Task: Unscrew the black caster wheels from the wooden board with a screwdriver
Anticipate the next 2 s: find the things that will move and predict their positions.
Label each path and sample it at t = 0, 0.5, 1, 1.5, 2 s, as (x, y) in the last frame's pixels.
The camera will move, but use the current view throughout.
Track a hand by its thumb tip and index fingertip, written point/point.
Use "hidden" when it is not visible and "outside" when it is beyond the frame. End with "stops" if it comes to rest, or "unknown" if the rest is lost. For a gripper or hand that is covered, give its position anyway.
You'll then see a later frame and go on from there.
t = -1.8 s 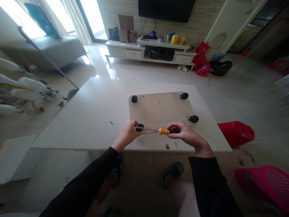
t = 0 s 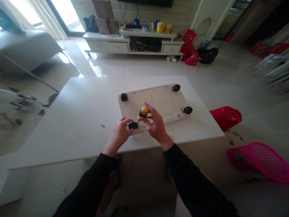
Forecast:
right hand: (142, 117)/(141, 105) (147, 115)/(144, 106) (141, 115)/(141, 108) (144, 113)/(142, 107) (143, 113)/(142, 108)

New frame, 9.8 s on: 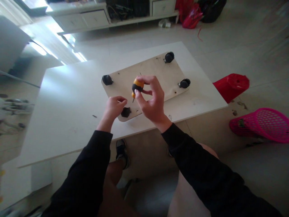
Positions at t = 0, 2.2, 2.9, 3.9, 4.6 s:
left hand: (128, 103)/(127, 104) (123, 109)/(131, 108) (121, 109)/(131, 108) unknown

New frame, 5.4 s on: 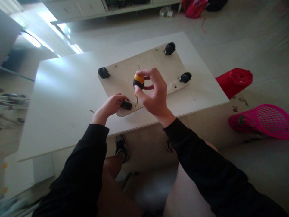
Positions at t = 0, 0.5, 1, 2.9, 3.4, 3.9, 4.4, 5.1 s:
yellow and black screwdriver: (138, 87) (138, 87) (138, 88) hidden hidden hidden (109, 152) (113, 149)

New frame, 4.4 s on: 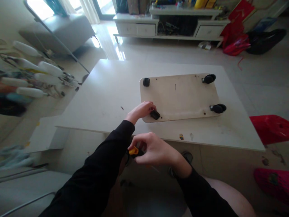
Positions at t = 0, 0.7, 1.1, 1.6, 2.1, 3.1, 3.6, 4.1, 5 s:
left hand: (151, 110)/(156, 113) (151, 109)/(156, 112) (151, 110)/(156, 112) (152, 110)/(157, 112) (152, 109)/(156, 112) (152, 110)/(157, 112) (152, 110)/(157, 112) (151, 110)/(156, 112) (125, 101)/(127, 101)
right hand: (137, 159)/(129, 153) (137, 155)/(131, 152) (137, 153)/(133, 150) stops

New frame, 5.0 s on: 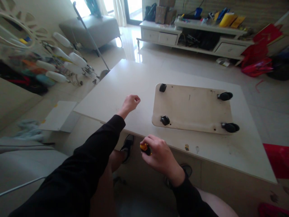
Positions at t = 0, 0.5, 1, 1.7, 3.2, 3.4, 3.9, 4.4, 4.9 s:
yellow and black screwdriver: (145, 148) (142, 144) (191, 114) (188, 108) (168, 111) (166, 111) (167, 110) (163, 109) (168, 109)
black caster wheel: (165, 121) (165, 121) (164, 120) (165, 119) (159, 117) stops
left hand: (139, 101)/(141, 101) (133, 104)/(135, 103) (158, 120)/(165, 113) (161, 122)/(165, 117) (180, 177)/(188, 171) (181, 180)/(188, 171) (182, 179)/(187, 171) (181, 172)/(189, 170) (172, 138)/(172, 138)
right hand: (144, 151)/(142, 148) (142, 146)/(139, 144) (204, 112)/(218, 105) (197, 107)/(207, 103) (173, 117)/(179, 107) (172, 117)/(177, 106) (172, 114)/(177, 104) (169, 115)/(172, 104) (174, 115)/(181, 105)

